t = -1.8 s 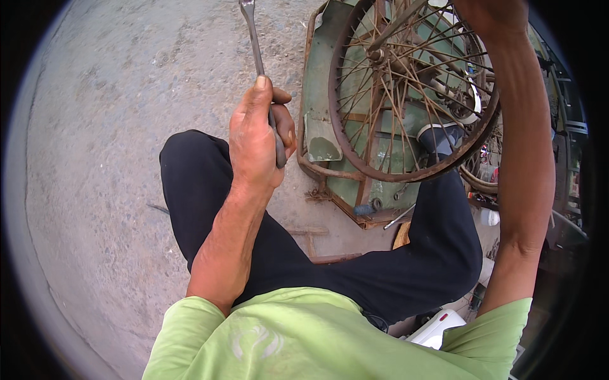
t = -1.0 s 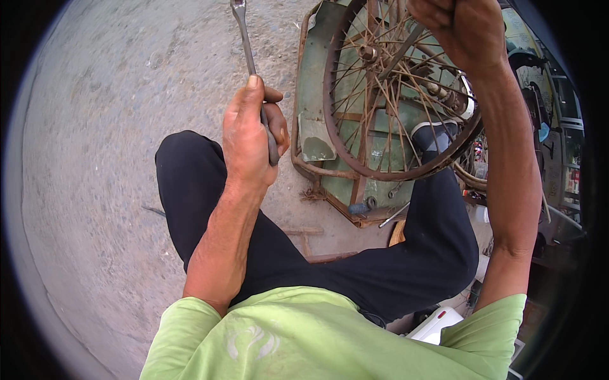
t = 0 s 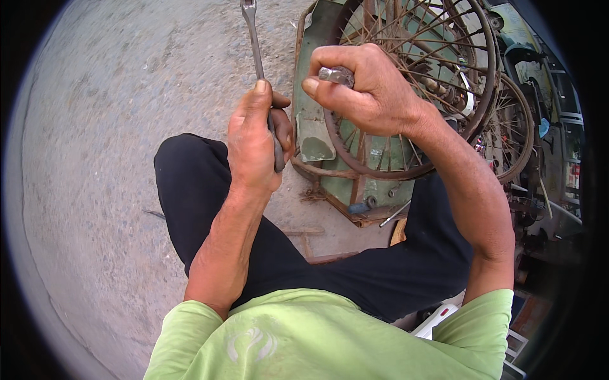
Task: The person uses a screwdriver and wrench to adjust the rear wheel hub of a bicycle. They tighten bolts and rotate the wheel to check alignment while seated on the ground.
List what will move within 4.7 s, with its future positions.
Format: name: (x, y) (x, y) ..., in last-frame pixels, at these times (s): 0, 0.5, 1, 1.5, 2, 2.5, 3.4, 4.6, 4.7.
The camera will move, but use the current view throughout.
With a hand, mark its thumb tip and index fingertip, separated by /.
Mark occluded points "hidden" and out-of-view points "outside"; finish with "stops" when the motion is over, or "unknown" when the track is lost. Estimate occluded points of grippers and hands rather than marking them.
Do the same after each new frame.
long metal wrench: (261, 78) (255, 79) (250, 79) (251, 78) (255, 75) (252, 71) (258, 69) (237, 30) (219, 24)
red-handled screwdriver: (344, 78) (392, 19) (277, 58) (297, 32) (304, 14) (306, 11) (304, 12) stops
left hand: (255, 82)/(284, 102) (252, 83)/(279, 103) (245, 85)/(275, 101) (248, 85)/(275, 104) (251, 86)/(277, 106) (248, 85)/(275, 104) (255, 86)/(280, 106) (228, 41)/(256, 67) (230, 41)/(256, 66)
right hand: (307, 80)/(321, 82) outside (270, 64)/(281, 56) (289, 36)/(299, 33) (292, 14)/(304, 14) (294, 17)/(307, 16) stops

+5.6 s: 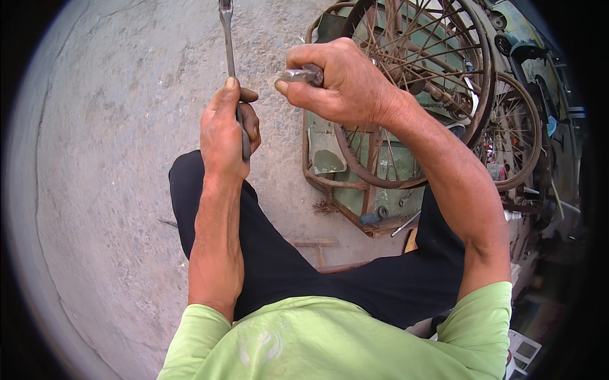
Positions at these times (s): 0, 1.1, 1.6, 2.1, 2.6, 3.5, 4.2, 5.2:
long metal wrench: (231, 72) (240, 73) (251, 73) (266, 75) (343, 71) (456, 72) (421, 99) (441, 88)
red-handled screwdriver: (312, 75) (297, 107) (307, 126) (445, 190) (491, 155) (447, 133) (446, 121) (446, 94)
rusty spoked wheel without tire: (409, 76) (409, 76) (409, 76) (409, 76) (409, 76) (392, 73) (373, 66) (369, 64)
left hand: (227, 79)/(252, 96) (237, 78)/(260, 96) (250, 81)/(269, 100) (262, 86)/(282, 105) (345, 125)/(352, 123) (439, 119)/(432, 109) (418, 166)/(402, 150) (426, 163)/(411, 149)
right hand: (287, 84)/(306, 79) (289, 115)/(298, 104) (288, 143)/(292, 127) (416, 203)/(414, 206) (540, 129)/(535, 141) (476, 128)/(473, 126) (473, 116)/(462, 111) (473, 91)/(461, 95)

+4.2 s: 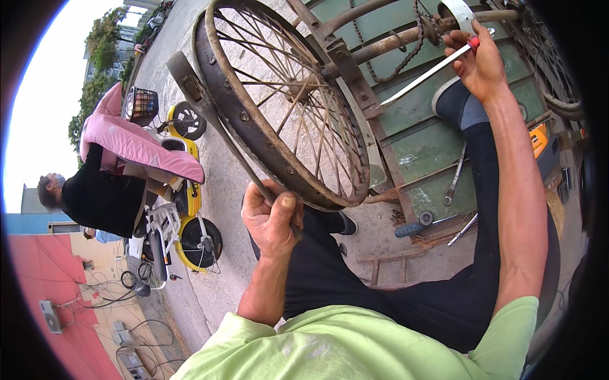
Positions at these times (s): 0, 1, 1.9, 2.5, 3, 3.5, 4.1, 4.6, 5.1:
long metal wrench: (234, 150) (212, 146) (192, 82) outside outside (363, 0) (360, 20) (361, 21) (373, 20)
red-handled screwdriver: (445, 62) (368, 47) (344, 60) (347, 54) (350, 55) (347, 61) (356, 63) stops
rusty spoked wheel without tire: (291, 95) (295, 92) (304, 95) stops
left hand: (284, 196)/(274, 185) (267, 196)/(262, 187) (244, 141)/(228, 117) (296, 44)/(311, 2) outside (327, 33)/outside (321, 54)/(341, 17) (322, 55)/(339, 18) (327, 46)/(349, 8)
right hand: (469, 24)/(451, 31) (397, 3)/(390, 27) (347, 35)/(365, 44) (344, 40)/(361, 40) (347, 39)/(364, 41) (346, 43)/(363, 44) (357, 48)/(366, 53) stops

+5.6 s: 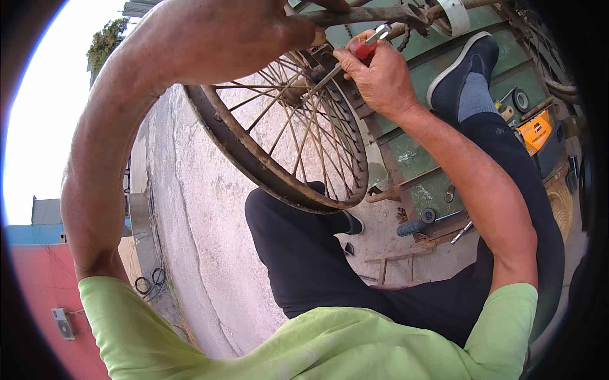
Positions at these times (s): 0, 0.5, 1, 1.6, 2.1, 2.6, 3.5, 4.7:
long metal wrench: (350, 15) (272, 17) (342, 32) (244, 17) (229, 17) (254, 30) (160, 62) (151, 99)
red-handled screwdriver: (339, 67) (336, 72) (352, 55) (364, 34) (365, 36) (368, 37) (372, 43) (382, 48)
left hand: (335, 37)/(345, 9) (283, 31)/(277, 0) (299, 84)/(289, 20) (236, 45)/outside (224, 59)/outside (233, 96)/(230, 23) (158, 149)/(152, 69) (174, 199)/(179, 123)
right hand: (339, 54)/(352, 55) (335, 57)/(349, 53) (350, 31)/(365, 41) outside/(380, 13) (364, 3)/(376, 20) (367, 5)/(379, 24) (369, 14)/(383, 31) (372, 19)/(380, 31)

